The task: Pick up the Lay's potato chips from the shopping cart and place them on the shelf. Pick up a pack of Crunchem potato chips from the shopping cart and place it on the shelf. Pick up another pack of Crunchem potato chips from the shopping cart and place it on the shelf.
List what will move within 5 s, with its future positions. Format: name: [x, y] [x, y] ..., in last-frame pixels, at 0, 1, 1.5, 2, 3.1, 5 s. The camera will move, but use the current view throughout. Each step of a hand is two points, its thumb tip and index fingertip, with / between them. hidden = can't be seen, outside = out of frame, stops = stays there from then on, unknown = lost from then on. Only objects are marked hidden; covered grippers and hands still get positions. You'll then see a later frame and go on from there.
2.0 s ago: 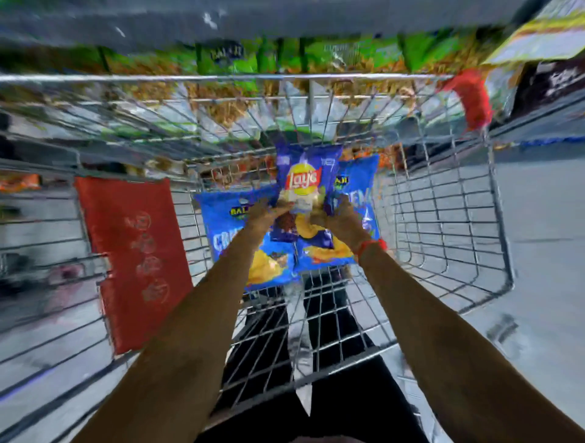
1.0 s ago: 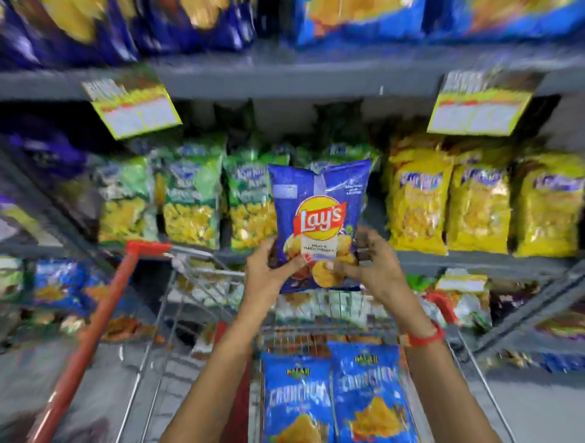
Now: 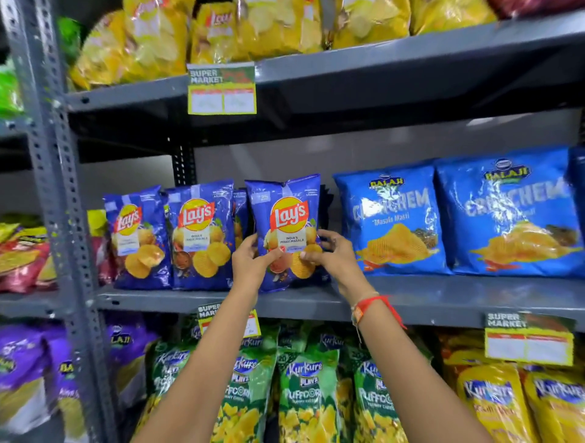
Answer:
blue Balaji Crunchem chips bag: outside outside outside outside [428, 333] hidden
left hand: [282, 252]/[270, 235] outside outside outside [434, 382]/[384, 344] outside
right hand: [300, 257]/[316, 234] outside unknown

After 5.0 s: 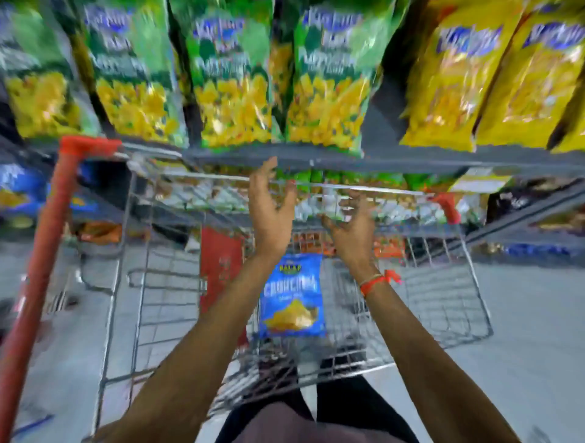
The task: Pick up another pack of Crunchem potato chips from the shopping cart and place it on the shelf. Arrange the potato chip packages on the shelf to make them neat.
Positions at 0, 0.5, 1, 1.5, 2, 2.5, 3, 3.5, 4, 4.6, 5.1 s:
blue Balaji Crunchem chips bag: [292, 295] [295, 293] [298, 291] [311, 228] outside hidden hidden hidden hidden hidden hidden

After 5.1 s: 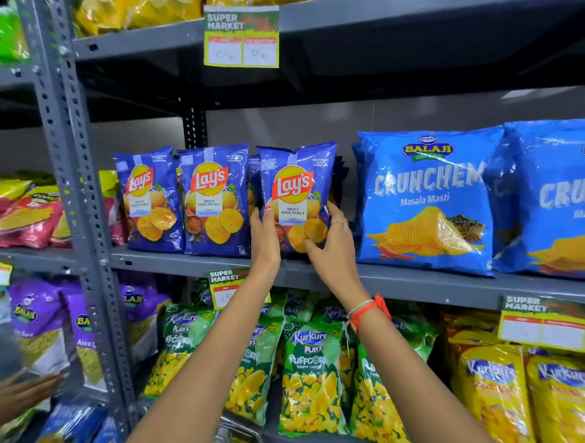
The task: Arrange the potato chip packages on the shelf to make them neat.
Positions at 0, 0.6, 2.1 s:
left hand: [269, 207]/[262, 207] [407, 237]/[358, 188] outside/[515, 207]
right hand: [305, 239]/[327, 202] [434, 245]/[493, 208] outside

